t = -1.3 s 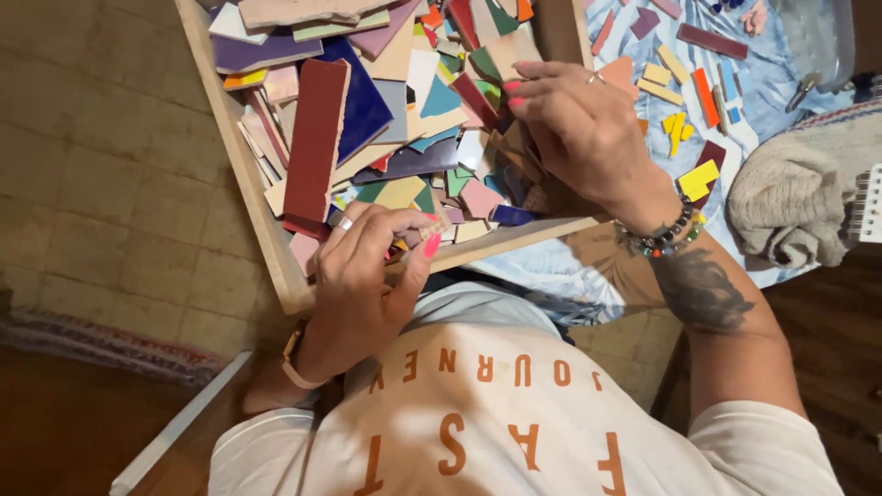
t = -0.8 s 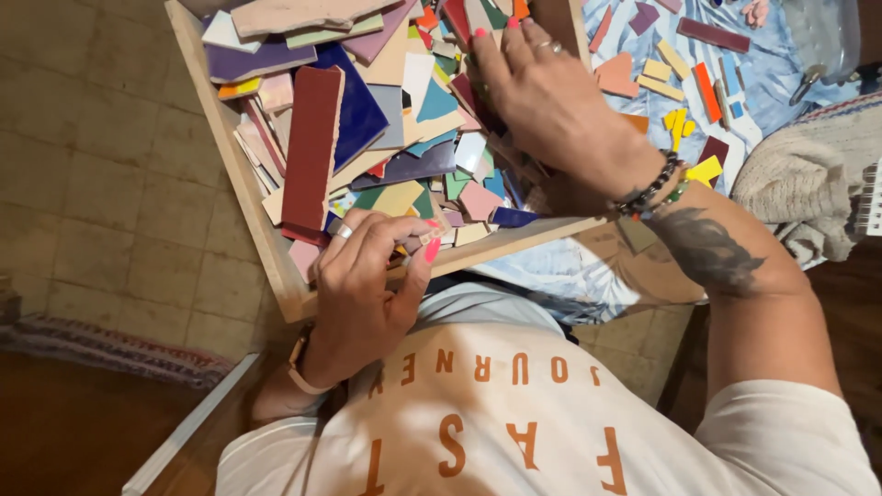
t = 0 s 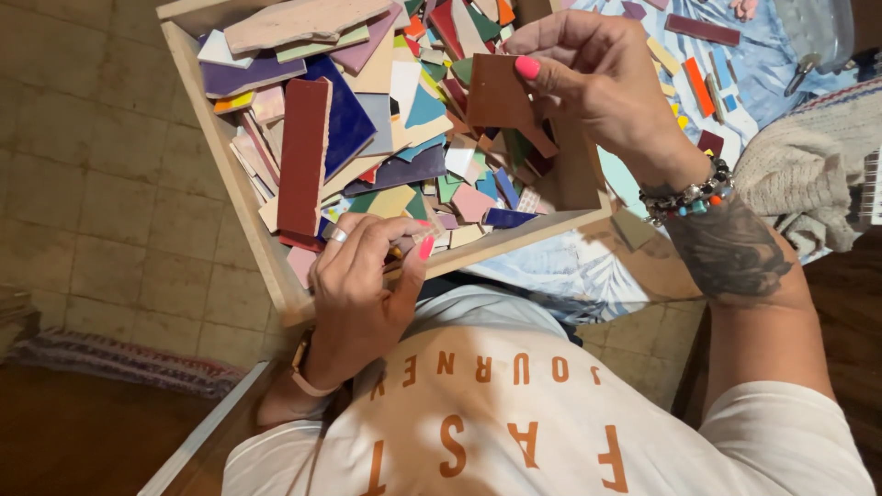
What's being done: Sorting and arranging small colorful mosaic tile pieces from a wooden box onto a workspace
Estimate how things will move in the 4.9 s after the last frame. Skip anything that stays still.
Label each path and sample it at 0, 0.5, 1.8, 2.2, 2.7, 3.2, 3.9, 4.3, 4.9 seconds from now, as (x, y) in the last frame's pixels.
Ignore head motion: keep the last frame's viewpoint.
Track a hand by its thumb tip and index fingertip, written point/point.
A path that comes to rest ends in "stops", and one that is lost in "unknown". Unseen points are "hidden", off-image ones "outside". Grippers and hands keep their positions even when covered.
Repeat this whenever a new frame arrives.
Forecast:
brown tile piece with curved notch: (499, 94) (468, 224) (556, 226) (586, 248) (598, 248) (693, 157) (692, 146) (531, 41) (490, 31)
left hand: (417, 242)/(422, 227) (394, 252)/(487, 157) (569, 235)/(575, 173) (592, 260)/(568, 227) (565, 219)/(564, 241) (554, 208)/(552, 213) (463, 246)/(490, 237) (363, 302)/(419, 296) (333, 277)/(377, 272)
right hand: (512, 64)/(509, 55) (500, 180)/(486, 158) (604, 222)/(609, 247) (645, 263)/(621, 275) (637, 247)/(604, 270) (715, 185)/(670, 209) (714, 179)/(676, 207) (574, 47)/(592, 83) (465, 172)/(462, 124)

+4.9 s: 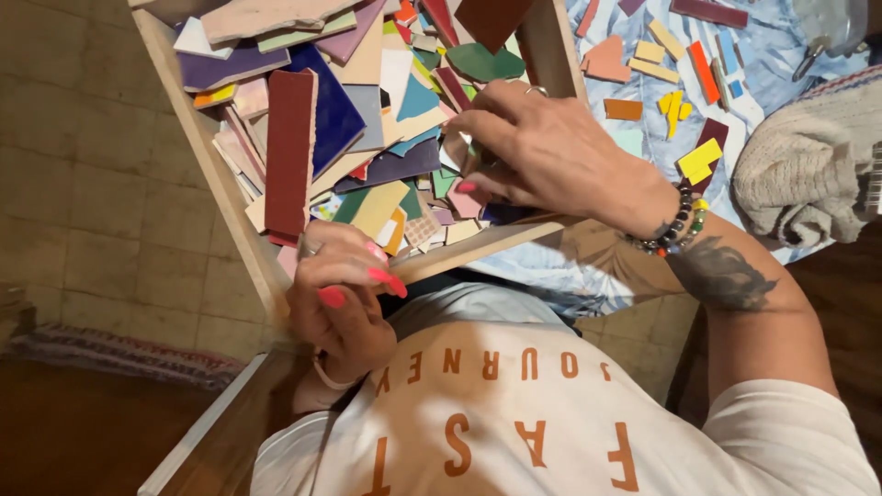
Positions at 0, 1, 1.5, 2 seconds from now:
left hand: (327, 291)/(373, 281) (347, 289)/(388, 281) (353, 290)/(390, 280) (350, 292)/(397, 283)
right hand: (464, 170)/(460, 120) (451, 194)/(469, 117) (498, 91)/(521, 67) (468, 190)/(473, 172)

